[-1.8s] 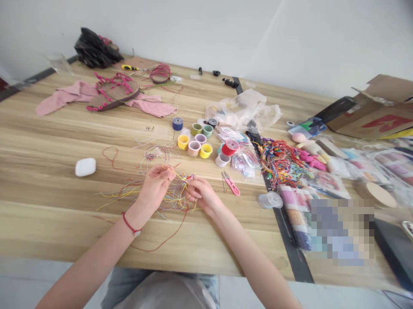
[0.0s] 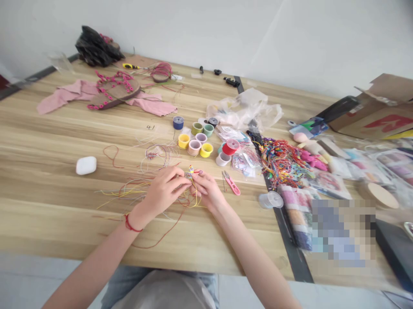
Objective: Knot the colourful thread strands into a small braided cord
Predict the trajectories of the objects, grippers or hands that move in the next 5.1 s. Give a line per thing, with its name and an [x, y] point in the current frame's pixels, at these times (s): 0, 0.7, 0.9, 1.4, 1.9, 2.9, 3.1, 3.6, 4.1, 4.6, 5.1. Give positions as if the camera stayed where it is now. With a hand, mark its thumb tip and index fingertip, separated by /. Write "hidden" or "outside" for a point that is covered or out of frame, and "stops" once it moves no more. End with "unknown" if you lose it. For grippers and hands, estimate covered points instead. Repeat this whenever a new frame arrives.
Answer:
left hand: [188, 182]/[189, 185] [167, 162]/[167, 162] [169, 164]/[168, 162] [166, 160]/[161, 176] [185, 180]/[187, 178] [186, 178]/[184, 180] stops

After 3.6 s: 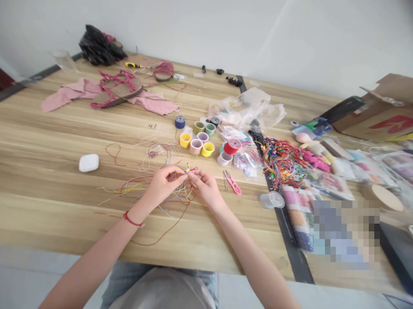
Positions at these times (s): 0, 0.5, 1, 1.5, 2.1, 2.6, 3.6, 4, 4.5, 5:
left hand: [187, 175]/[185, 178] [187, 176]/[185, 179] [189, 175]/[187, 179] [188, 174]/[187, 180] [187, 175]/[186, 179] [188, 176]/[185, 180] [188, 176]/[187, 178] [188, 175]/[186, 175] [186, 177]/[187, 179] [165, 155]/[171, 158]
right hand: [188, 173]/[188, 177] [190, 170]/[191, 179] [190, 174]/[190, 175] [189, 174]/[189, 176] [188, 172]/[187, 177] [188, 173]/[188, 178] [191, 170]/[190, 178] [189, 172]/[191, 176] [190, 172]/[194, 177] [194, 170]/[200, 176]

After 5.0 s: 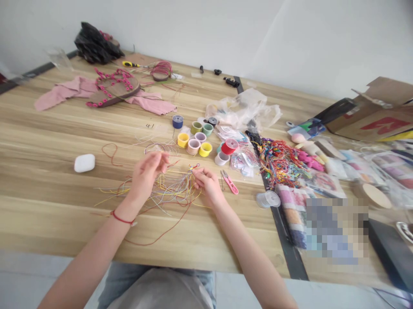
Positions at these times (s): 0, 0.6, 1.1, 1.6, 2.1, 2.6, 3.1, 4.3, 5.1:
left hand: [163, 155]/[169, 158] [82, 131]/[76, 128] [185, 188]/[180, 186] [179, 175]/[175, 174] [184, 183]/[179, 181] [189, 181]/[190, 184] [187, 181]/[188, 184] [188, 181]/[187, 184] [170, 163]/[172, 163]

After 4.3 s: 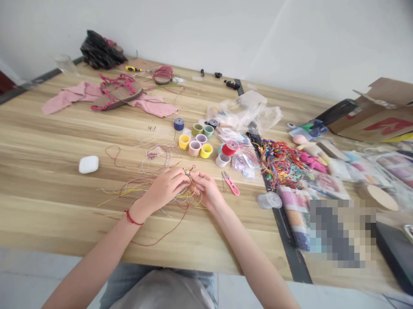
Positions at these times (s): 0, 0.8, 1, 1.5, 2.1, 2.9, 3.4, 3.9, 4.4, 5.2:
left hand: [189, 182]/[188, 185] [172, 164]/[173, 164] [177, 167]/[170, 174] [173, 165]/[165, 176] [185, 178]/[185, 180] [183, 176]/[184, 179] [184, 177]/[184, 179] [181, 173]/[178, 173] [187, 179]/[185, 181] [162, 181]/[166, 179]

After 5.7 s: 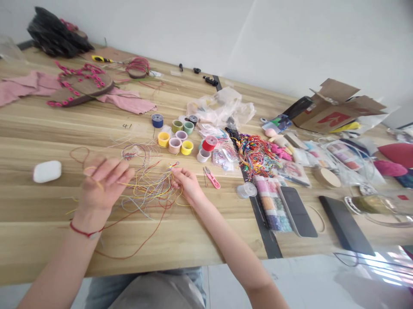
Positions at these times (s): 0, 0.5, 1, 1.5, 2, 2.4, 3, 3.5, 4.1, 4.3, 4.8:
bunch of colourful thread strands: [157, 186] [154, 189] [155, 190] [158, 191] [159, 193] [158, 188] [158, 188] [160, 192] stops
left hand: [98, 176]/[104, 178] [163, 179]/[160, 169] [164, 175]/[160, 172] [168, 180]/[167, 181] [170, 182]/[170, 184] [160, 169]/[159, 170] [157, 170]/[158, 171] [168, 180]/[169, 179] stops

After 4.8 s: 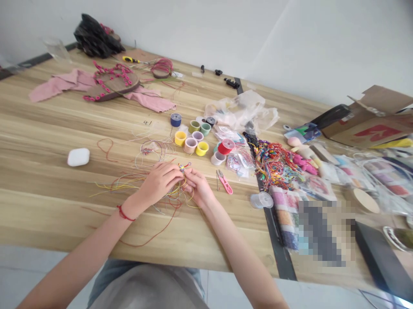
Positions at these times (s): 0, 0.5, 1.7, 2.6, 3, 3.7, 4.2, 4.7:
left hand: [181, 176]/[182, 179] [170, 164]/[168, 164] [175, 170]/[176, 170] [179, 173]/[178, 174] [180, 174]/[179, 173] [120, 140]/[119, 129] [177, 171]/[180, 163] [172, 170]/[178, 159]

